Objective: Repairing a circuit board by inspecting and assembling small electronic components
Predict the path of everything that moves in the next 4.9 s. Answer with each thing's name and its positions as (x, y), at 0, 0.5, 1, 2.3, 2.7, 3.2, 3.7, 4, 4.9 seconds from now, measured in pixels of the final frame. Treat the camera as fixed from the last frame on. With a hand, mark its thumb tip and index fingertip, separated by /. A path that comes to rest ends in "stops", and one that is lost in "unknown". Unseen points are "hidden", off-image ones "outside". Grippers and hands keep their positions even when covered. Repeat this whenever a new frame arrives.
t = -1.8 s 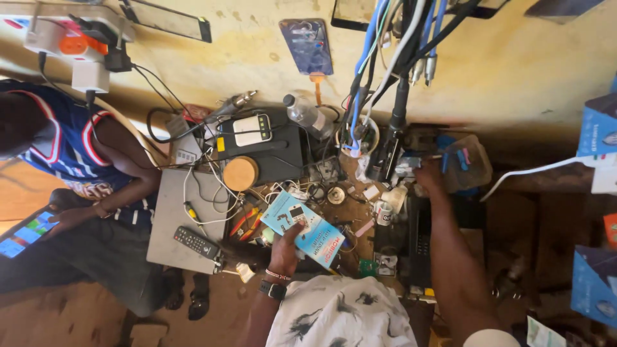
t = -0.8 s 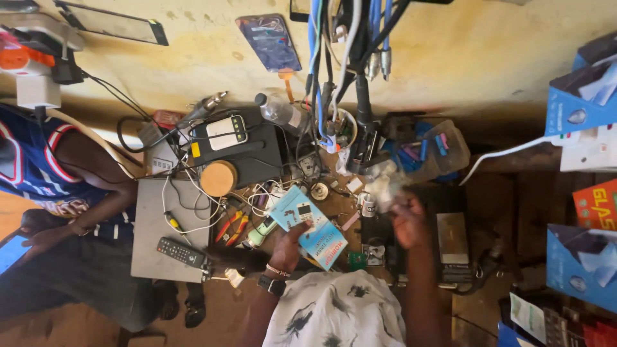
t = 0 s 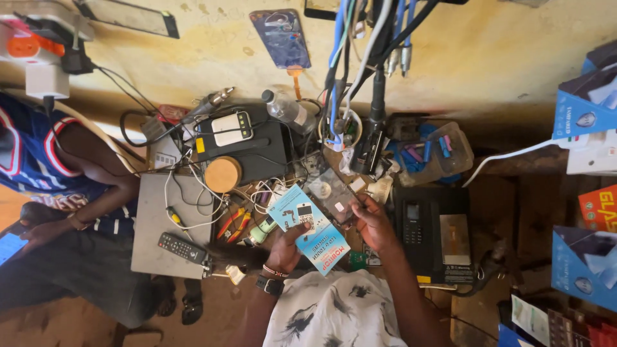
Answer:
left hand: (312, 224)/(311, 216) (312, 219)/(312, 212) (316, 222)/(313, 214) (309, 217)/(301, 209) (316, 217)/(311, 212) (301, 210)/(297, 208) stops
right hand: (353, 205)/(351, 202) (353, 208)/(352, 199) (350, 217)/(351, 205) (332, 229)/(325, 220) (392, 185)/(388, 181) (345, 188)/(346, 180) (371, 182)/(365, 180) (409, 160)/(408, 157) (397, 171)/(394, 172)

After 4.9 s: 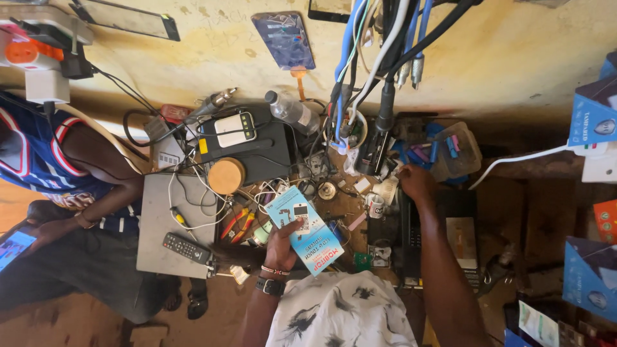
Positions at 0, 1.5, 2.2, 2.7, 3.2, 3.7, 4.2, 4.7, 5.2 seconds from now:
light blue LCD screen box: (304, 230) (293, 228) (305, 233) (291, 250) (245, 266) (264, 272) (278, 272) (302, 264) (294, 245)
left hand: (306, 216)/(299, 213) (294, 214)/(289, 214) (308, 215)/(299, 216) (292, 236)/(285, 232) (241, 257)/(241, 252) (261, 262)/(263, 259) (278, 259)/(279, 256) (300, 254)/(305, 253) (292, 236)/(298, 236)
right hand: (403, 172)/(400, 173) (375, 184)/(390, 167) (414, 179)/(418, 183) (410, 196)/(417, 195) (362, 257)/(363, 245) (366, 279)/(365, 274) (377, 269)/(380, 265) (325, 252)/(318, 245) (340, 225)/(339, 227)

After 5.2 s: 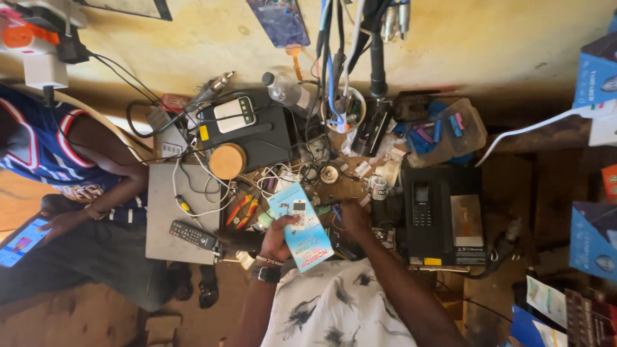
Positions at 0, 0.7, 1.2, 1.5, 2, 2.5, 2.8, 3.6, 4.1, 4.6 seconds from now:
light blue LCD screen box: (300, 227) (314, 231) (308, 229) (307, 230) (312, 226) (309, 228) (311, 226) (312, 228) (311, 222) (302, 222)
tiny metal component: hidden hidden hidden hidden (363, 196) (388, 214) (397, 210) hidden hidden hidden
left hand: (297, 218)/(303, 218) (328, 233)/(325, 227) (310, 217)/(311, 216) (308, 219)/(307, 218) (314, 217)/(312, 217) (312, 219)/(310, 218) (315, 217)/(312, 217) (316, 220)/(317, 213) (311, 212)/(311, 212) (303, 213)/(304, 211)
right hand: (346, 209)/(345, 211) (325, 230)/(324, 225) (350, 201)/(352, 196) (353, 199)/(353, 197) (362, 204)/(368, 184) (392, 218)/(391, 201) (409, 210)/(401, 198) (327, 219)/(321, 214) (370, 228)/(369, 224) (381, 185)/(382, 182)

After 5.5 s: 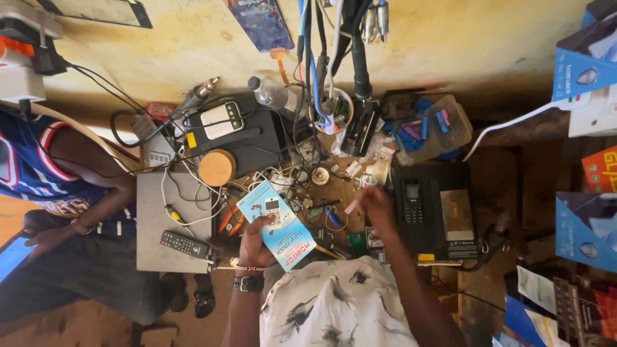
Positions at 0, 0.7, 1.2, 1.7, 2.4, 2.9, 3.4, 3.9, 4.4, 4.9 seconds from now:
light blue LCD screen box: (277, 226) (282, 223) (281, 225) (278, 224) (274, 228) (282, 222) (300, 223) (294, 223) (297, 224) (293, 221)
cream lamp socket: (378, 172) (378, 172) (378, 172) (378, 172) (378, 172) (378, 172) (378, 172) (378, 172) (371, 166) (416, 133)
left hand: (276, 215)/(279, 219) (279, 213)/(280, 218) (281, 212)/(281, 214) (277, 212)/(279, 216) (273, 212)/(274, 217) (277, 215)/(278, 220) (295, 215)/(298, 217) (291, 213)/(297, 216) stops
right hand: (365, 197)/(363, 195) (365, 210)/(365, 210) (336, 180)/(345, 169) (337, 193)/(343, 185) (345, 167)/(344, 157) (348, 186)/(348, 183) (312, 209)/(307, 205) (348, 189)/(353, 182) (365, 179)/(364, 177) (409, 145)/(410, 143)

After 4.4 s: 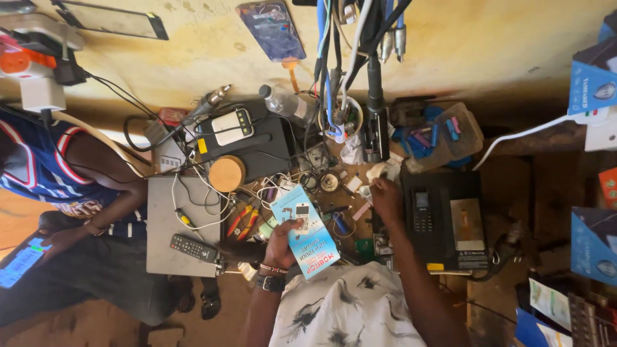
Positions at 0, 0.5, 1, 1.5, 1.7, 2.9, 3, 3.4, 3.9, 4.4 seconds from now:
light blue LCD screen box: (305, 231) (301, 228) (303, 231) (289, 230) (286, 234) (301, 275) (291, 282) (292, 289) (286, 284) (296, 285)
cream lamp socket: (379, 173) (424, 140) (421, 146) stops
white charger with red label: (365, 192) (365, 192) (368, 184) (369, 178) (360, 193) (319, 251) (326, 252) (310, 271) (300, 269) hidden
left hand: (301, 221)/(302, 225) (298, 220)/(301, 224) (301, 218)/(303, 222) (285, 221)/(288, 225) (284, 221)/(287, 226) (294, 268)/(302, 263) (285, 270)/(296, 264) (288, 279)/(301, 276) (278, 275)/(290, 274) (292, 269)/(296, 277)
right hand: (372, 186)/(372, 183) (417, 152)/(418, 150) (369, 190)/(377, 178) (375, 186)/(375, 181) (373, 198)/(370, 192) (325, 260)/(323, 253) (335, 255)/(333, 249) (324, 275)/(321, 272) (313, 271)/(311, 259) (321, 258)/(314, 248)

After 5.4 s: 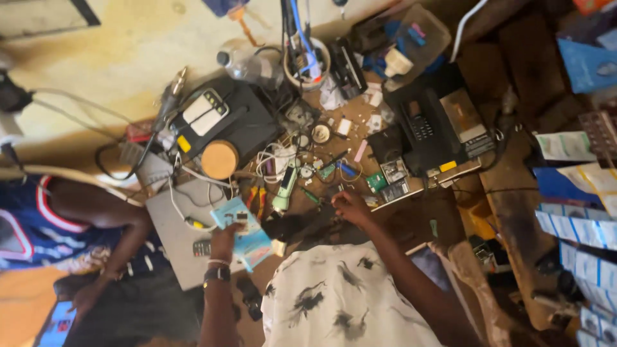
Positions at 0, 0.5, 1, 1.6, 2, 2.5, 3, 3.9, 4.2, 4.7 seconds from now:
light blue LCD screen box: (243, 232) (229, 219) (213, 221) (261, 201) (261, 198) (249, 205) (246, 200) (278, 192) (275, 197) (274, 202)
left hand: (242, 219)/(235, 219) (230, 211)/(226, 209) (216, 213)/(209, 215) (264, 194)/(255, 188) (268, 189)/(258, 187) (252, 197)/(241, 195) (251, 193)/(242, 193) (278, 186)/(274, 177) (276, 193)/(276, 188) (273, 195)/(270, 182)
right hand: (335, 199)/(334, 199) (329, 181)/(328, 178) (323, 179)/(323, 160) (331, 160)/(334, 157) (358, 85)/(366, 82) (339, 120)/(338, 119) (312, 173)/(302, 158) (320, 174)/(319, 168) (302, 184)/(303, 176) (295, 180)/(292, 172)

